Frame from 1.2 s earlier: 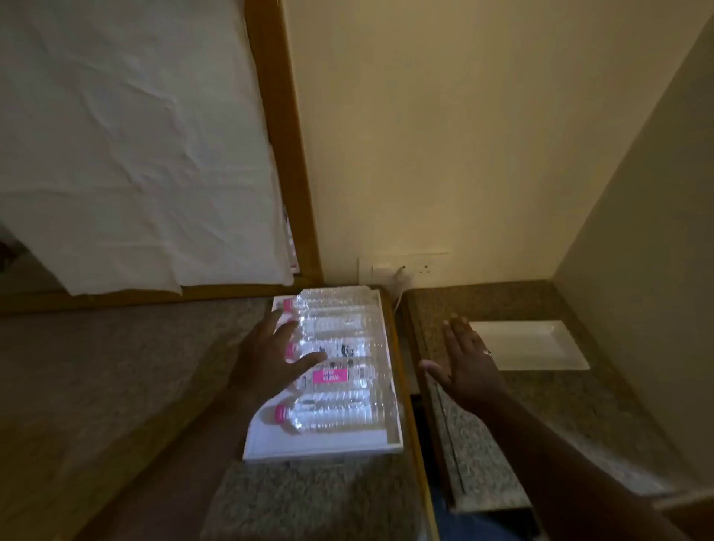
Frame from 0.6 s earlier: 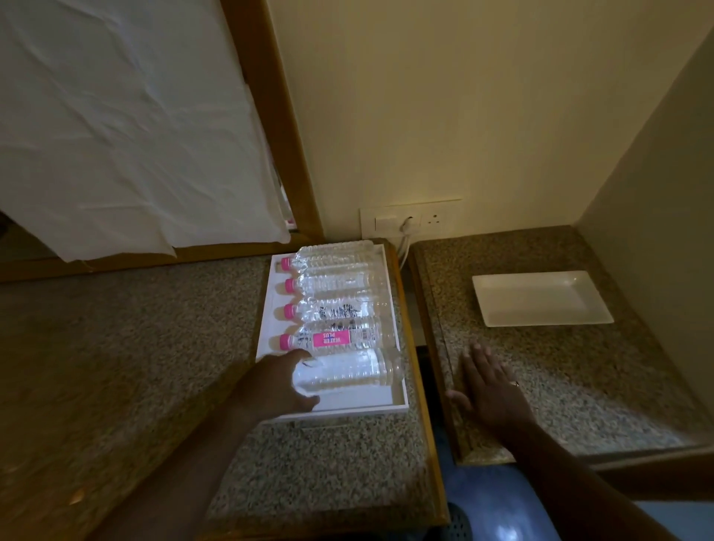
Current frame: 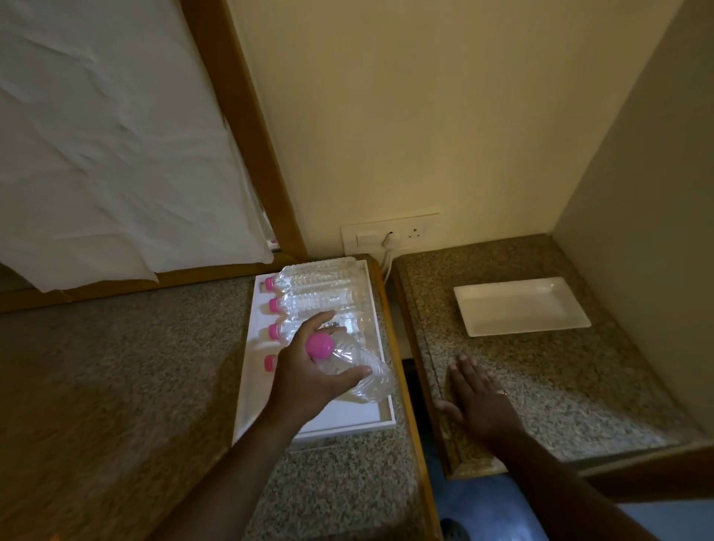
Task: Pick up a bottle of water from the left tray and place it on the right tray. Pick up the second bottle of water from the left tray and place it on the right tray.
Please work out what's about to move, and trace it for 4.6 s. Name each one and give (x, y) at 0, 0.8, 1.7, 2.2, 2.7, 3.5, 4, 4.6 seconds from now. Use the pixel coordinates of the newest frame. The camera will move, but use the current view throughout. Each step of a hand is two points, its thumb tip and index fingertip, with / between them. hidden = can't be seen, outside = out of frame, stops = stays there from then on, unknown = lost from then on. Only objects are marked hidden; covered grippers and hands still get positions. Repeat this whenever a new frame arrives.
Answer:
clear water bottle with pink cap: (351, 364) (525, 270) (586, 276) (577, 276) stops
clear water bottle with pink cap: (274, 363) (274, 363) (274, 363) (274, 363) (274, 363) (349, 326) (374, 319) (516, 257)
left hand: (370, 374)/(341, 318) (558, 273)/(522, 237) (619, 293)/(584, 254) (495, 327)/(462, 299) (346, 379)/(319, 333) (345, 345)/(329, 286) (393, 332)/(361, 302) (534, 267)/(490, 235)
right hand: (441, 398)/(454, 362) (532, 391)/(544, 356) (541, 388)/(555, 350) (512, 396)/(525, 357) (447, 413)/(456, 374) (448, 408)/(457, 373) (450, 411)/(456, 374) (506, 393)/(513, 362)

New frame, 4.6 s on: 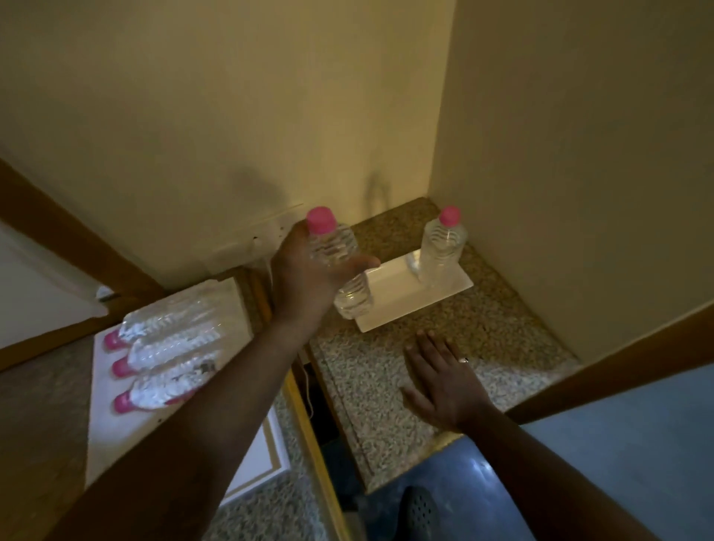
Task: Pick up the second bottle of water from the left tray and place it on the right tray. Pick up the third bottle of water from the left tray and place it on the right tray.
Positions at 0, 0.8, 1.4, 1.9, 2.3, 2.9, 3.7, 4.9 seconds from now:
clear water bottle with pink cap: (339, 263) (411, 249) (410, 261) stops
clear water bottle with pink cap: (170, 386) (170, 386) (170, 386) (170, 386) (190, 380) (169, 356) (267, 272) (375, 276)
left hand: (379, 258)/(332, 229) (451, 257)/(410, 230) (365, 324)/(323, 281) (213, 416)/(168, 380) (181, 419)/(155, 381) (181, 361)/(151, 320) (288, 278)/(253, 243) (404, 301)/(374, 255)
right hand: (404, 383)/(410, 345) (408, 382)/(411, 342) (407, 381)/(413, 342) (333, 406)/(349, 380) (331, 406)/(350, 375) (334, 407)/(344, 374) (389, 383)/(403, 348) (416, 374)/(424, 336)

